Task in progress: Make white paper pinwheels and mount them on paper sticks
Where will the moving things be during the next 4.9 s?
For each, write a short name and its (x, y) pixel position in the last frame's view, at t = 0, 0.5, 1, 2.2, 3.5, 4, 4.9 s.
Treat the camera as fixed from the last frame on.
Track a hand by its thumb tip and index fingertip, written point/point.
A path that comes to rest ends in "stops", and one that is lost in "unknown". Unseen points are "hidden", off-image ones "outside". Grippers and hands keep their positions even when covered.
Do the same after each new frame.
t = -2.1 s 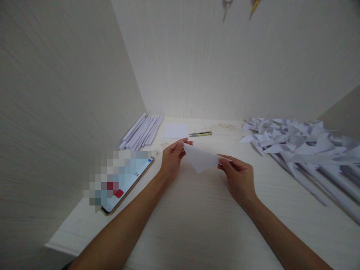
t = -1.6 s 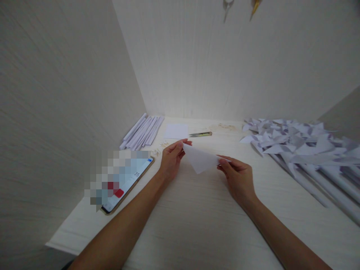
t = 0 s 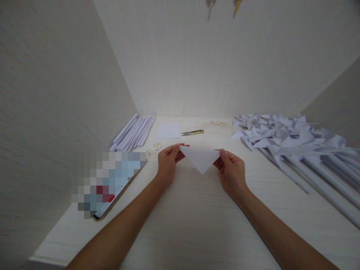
left hand: (181, 143)/(184, 145) (182, 144)/(185, 146) (183, 144)/(187, 147) (190, 147)/(193, 150) (192, 147)/(198, 148) (190, 146)/(199, 148) (187, 144)/(197, 152)
right hand: (220, 149)/(214, 152) (210, 152)/(208, 150) (206, 157)/(210, 153) (204, 159)/(208, 154) (222, 146)/(214, 150) (222, 146)/(214, 151) (220, 147)/(214, 153)

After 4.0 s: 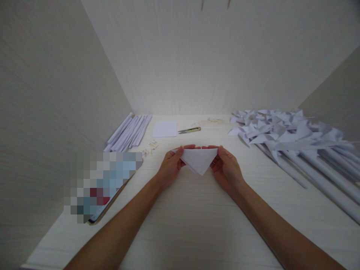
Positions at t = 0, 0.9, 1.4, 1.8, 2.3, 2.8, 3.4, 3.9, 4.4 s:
white square paper sheet: (200, 160) (198, 162) (198, 163) (198, 163) (213, 167) (201, 181) (203, 177) (204, 172) (206, 169)
left hand: (185, 144)/(195, 146) (183, 143)/(193, 150) (183, 145)/(186, 150) (182, 148)/(178, 151) (183, 148)/(182, 155) (200, 159)/(193, 174) (202, 159)/(193, 172) (200, 158)/(192, 171) (198, 157)/(186, 170)
right hand: (219, 143)/(211, 148) (216, 145)/(210, 151) (216, 144)/(212, 151) (214, 145)/(211, 150) (222, 142)/(218, 152) (209, 153)/(203, 162) (205, 152)/(210, 163) (210, 149)/(213, 159) (214, 146)/(216, 156)

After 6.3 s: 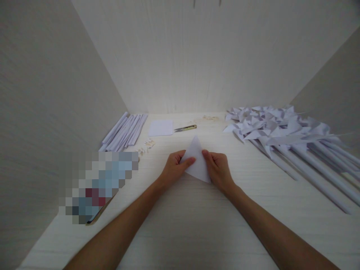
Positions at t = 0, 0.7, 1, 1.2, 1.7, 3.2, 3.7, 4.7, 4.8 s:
white square paper sheet: (197, 162) (196, 159) (195, 158) (196, 158) (191, 154) (194, 151) (195, 164) (165, 138) (166, 137)
left hand: (197, 159)/(195, 161) (195, 156)/(193, 159) (194, 155)/(191, 159) (195, 156)/(193, 159) (188, 150)/(186, 155) (196, 156)/(194, 154) (201, 170)/(198, 168) (175, 143)/(172, 144) (176, 144)/(173, 144)
right hand: (202, 149)/(209, 166) (206, 145)/(211, 165) (204, 148)/(211, 167) (202, 148)/(210, 166) (204, 145)/(206, 164) (201, 150)/(205, 161) (225, 138)/(226, 142) (183, 128)/(182, 130) (184, 128)/(182, 130)

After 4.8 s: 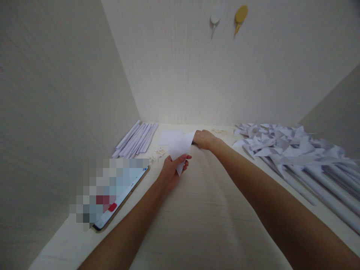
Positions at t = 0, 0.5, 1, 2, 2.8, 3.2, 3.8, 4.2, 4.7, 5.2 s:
white square paper sheet: (180, 149) (183, 150) (191, 154) (195, 153) (195, 153) (196, 153) (195, 155) (196, 157) (196, 158) (196, 161)
small gold-handled snips: hidden (201, 135) (221, 174) (218, 188) (219, 188) (219, 188) (220, 189) (220, 190) (220, 191) (220, 193)
left hand: (190, 155)/(186, 155) (191, 157)/(188, 158) (198, 162)/(197, 164) (201, 163)/(202, 163) (202, 163)/(203, 163) (202, 164)/(203, 164) (201, 165)/(201, 165) (202, 168)/(201, 167) (201, 169)/(201, 167) (198, 172)/(200, 171)
right hand: (194, 140)/(192, 141) (206, 143)/(202, 141) (215, 167)/(208, 172) (206, 176)/(203, 181) (207, 175)/(203, 180) (206, 176)/(203, 180) (207, 177)/(204, 183) (207, 179)/(205, 185) (207, 180)/(205, 186) (207, 184)/(205, 190)

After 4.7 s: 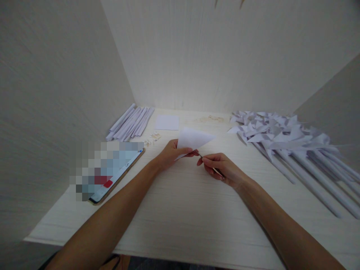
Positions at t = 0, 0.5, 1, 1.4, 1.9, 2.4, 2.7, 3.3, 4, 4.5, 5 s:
white square paper sheet: (191, 140) (191, 143) (190, 140) (197, 143) (199, 146) (198, 144) (198, 144) (200, 146) (196, 139) (200, 148) (196, 143)
small gold-handled snips: (211, 166) (211, 168) (211, 167) (215, 151) (215, 150) (216, 150) (216, 150) (220, 149) (225, 148) (223, 149) (219, 151)
left hand: (195, 150)/(195, 149) (193, 153)/(195, 153) (192, 150)/(193, 150) (201, 152)/(201, 154) (204, 156)/(203, 157) (203, 153)/(202, 155) (202, 152)/(202, 156) (191, 135)/(207, 151) (199, 145)/(200, 151) (198, 146)/(198, 146) (193, 138)/(193, 146)
right hand: (201, 160)/(198, 166) (200, 163)/(198, 169) (200, 161)/(197, 168) (200, 155)/(205, 155) (203, 152)/(207, 159) (204, 152)/(206, 157) (205, 152)/(205, 154) (208, 150)/(213, 157) (212, 148)/(215, 152) (209, 151)/(211, 155) (206, 151)/(212, 159)

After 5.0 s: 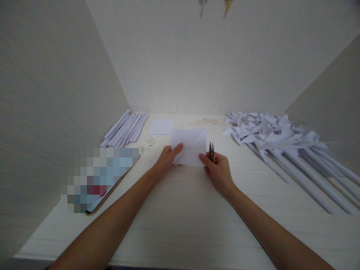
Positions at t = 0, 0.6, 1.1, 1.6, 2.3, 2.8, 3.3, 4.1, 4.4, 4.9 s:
white square paper sheet: (189, 147) (187, 145) (192, 162) (192, 150) (199, 145) (191, 129) (188, 124) stops
small gold-handled snips: (211, 154) (209, 156) (220, 149) (221, 150) (230, 146) (220, 149) (207, 156) stops
left hand: (186, 143)/(187, 150) (179, 139)/(177, 152) (189, 149)/(181, 161) (185, 149)/(182, 151) (197, 152)/(194, 151) (198, 142)/(195, 148) (197, 138)/(197, 144) (198, 139)/(198, 143) stops
right hand: (199, 154)/(205, 162) (196, 157)/(202, 167) (205, 151)/(209, 158) (210, 147)/(217, 159) (219, 143)/(223, 155) (218, 141)/(212, 147) (206, 148)/(199, 159) (203, 151)/(202, 164) stops

